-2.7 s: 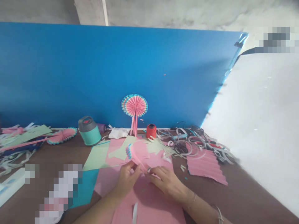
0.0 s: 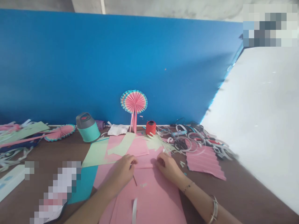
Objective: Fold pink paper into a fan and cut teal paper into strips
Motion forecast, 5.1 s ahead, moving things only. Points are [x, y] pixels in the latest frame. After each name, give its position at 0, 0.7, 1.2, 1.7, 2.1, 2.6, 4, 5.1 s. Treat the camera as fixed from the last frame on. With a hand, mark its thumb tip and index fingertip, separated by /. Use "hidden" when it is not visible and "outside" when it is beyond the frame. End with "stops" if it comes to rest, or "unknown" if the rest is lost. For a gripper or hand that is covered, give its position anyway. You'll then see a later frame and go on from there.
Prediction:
pleated pink paper with teal edges: [146, 165] [143, 164] [144, 146] [126, 155] [134, 163] [140, 160] [125, 142] [124, 142]
left hand: [131, 166]/[137, 165] [123, 168]/[135, 171] [130, 155]/[133, 155] [131, 152]/[134, 151] [140, 164]/[137, 168] [138, 160]/[138, 167] [121, 151]/[122, 144] [121, 150]/[120, 145]
right hand: [158, 162]/[158, 164] [161, 166]/[154, 168] [160, 158]/[155, 156] [137, 164]/[135, 165] [133, 161]/[134, 163] [145, 152]/[146, 156] [150, 156]/[145, 155] [150, 155]/[145, 155]

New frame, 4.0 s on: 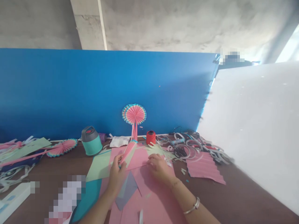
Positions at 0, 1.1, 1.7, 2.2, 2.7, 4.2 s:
pleated pink paper with teal edges: [128, 153] [126, 153] [124, 152] [127, 163] [133, 157] hidden
flat pink paper sheet: [139, 158] [139, 159] [143, 154] [146, 150] [146, 163] [137, 163]
left hand: [124, 162]/[124, 155] [124, 161]/[122, 156] [120, 163]/[120, 156] [123, 162]/[126, 160] [115, 152]/[129, 151] [117, 154]/[126, 161]

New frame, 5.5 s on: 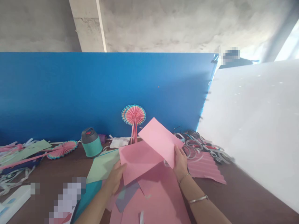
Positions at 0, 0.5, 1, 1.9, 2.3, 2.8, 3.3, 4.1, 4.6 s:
pleated pink paper with teal edges: hidden [129, 156] [125, 157] [134, 159] [139, 162] hidden hidden hidden hidden
flat pink paper sheet: [161, 141] [163, 141] [157, 144] [147, 144] [149, 144] [134, 152] [140, 163] [129, 152] [129, 152]
flat pink paper sheet: [140, 161] [147, 174] [147, 174] [138, 171] [135, 179] stops
black-handled scissors: hidden hidden hidden [180, 152] [180, 152] [180, 152] [174, 156] [162, 165] [162, 167]
left hand: [129, 163]/[130, 158] [127, 164]/[124, 153] [115, 166]/[116, 155] [124, 169]/[128, 162] [129, 172]/[131, 159] [131, 161]/[132, 162] [127, 160]/[128, 165] [121, 157]/[121, 163] [120, 157]/[121, 163]
right hand: [174, 145]/[173, 146] [176, 147]/[176, 146] [169, 149]/[170, 149] [161, 151]/[161, 148] [162, 151]/[162, 147] [164, 150]/[161, 150] [180, 156]/[177, 151] [163, 166]/[158, 165] [161, 169]/[156, 168]

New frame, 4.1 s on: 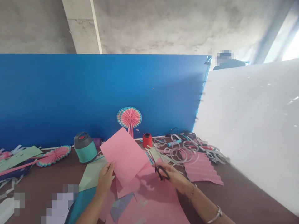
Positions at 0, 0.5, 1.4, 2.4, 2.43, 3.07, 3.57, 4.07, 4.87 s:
flat pink paper sheet: [124, 156] [124, 156] [127, 162] [127, 162] [127, 162] [125, 159] [132, 160] [152, 191] [149, 196]
black-handled scissors: [158, 169] [158, 171] [158, 171] [158, 172] [158, 172] [170, 158] stops
left hand: [116, 162]/[117, 168] [115, 162]/[117, 168] [116, 162]/[118, 166] [116, 162]/[118, 168] [116, 162]/[118, 168] [116, 162]/[118, 165] [122, 163]/[124, 162] [133, 187]/[136, 172] [143, 203]/[149, 189]
right hand: [159, 170]/[155, 169] [157, 173]/[153, 171] [157, 173]/[153, 171] [157, 173]/[153, 171] [157, 173]/[153, 171] [167, 160]/[168, 158] [168, 156]/[166, 158] unknown

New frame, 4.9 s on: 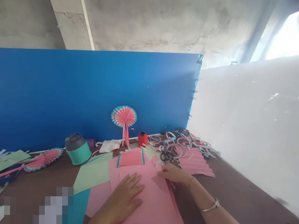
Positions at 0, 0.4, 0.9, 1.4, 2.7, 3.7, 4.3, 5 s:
thin white tape roll: [177, 151] [177, 151] [180, 146] [141, 162] [155, 162] [156, 162] [157, 163] [160, 158]
left hand: [139, 200]/[145, 186] [138, 201]/[145, 191] [138, 201]/[145, 193] [131, 181]/[131, 163] [121, 167]/[120, 170] [118, 166]/[113, 161] [118, 173]/[117, 168] [117, 167]/[115, 172]
right hand: [159, 173]/[167, 179] [177, 157]/[171, 154] [179, 150]/[177, 148] [149, 174]/[145, 177] [154, 167]/[159, 174] [162, 166]/[159, 169] [161, 169]/[160, 174] [162, 163]/[158, 165]

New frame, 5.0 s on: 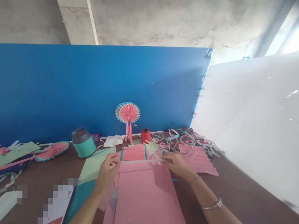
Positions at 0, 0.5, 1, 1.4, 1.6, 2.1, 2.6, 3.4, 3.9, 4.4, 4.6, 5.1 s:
thin white tape roll: [163, 155] [179, 143] [183, 148] stops
white tape strip: [138, 162] [126, 169] [142, 162] [141, 164] [142, 166] [139, 165] [139, 168] stops
left hand: [120, 161]/[118, 166] [111, 171]/[111, 170] [120, 158]/[122, 152] [126, 166]/[123, 162] [128, 170]/[125, 164] [122, 167]/[121, 162] [118, 171]/[120, 163] [119, 174]/[121, 165] stops
right hand: [164, 160]/[161, 162] [177, 146]/[174, 146] [161, 166]/[155, 166] [158, 159]/[157, 160] [160, 159]/[159, 161] [160, 161]/[157, 163] [161, 165]/[158, 167] [161, 166]/[157, 159] [161, 167]/[158, 162] stops

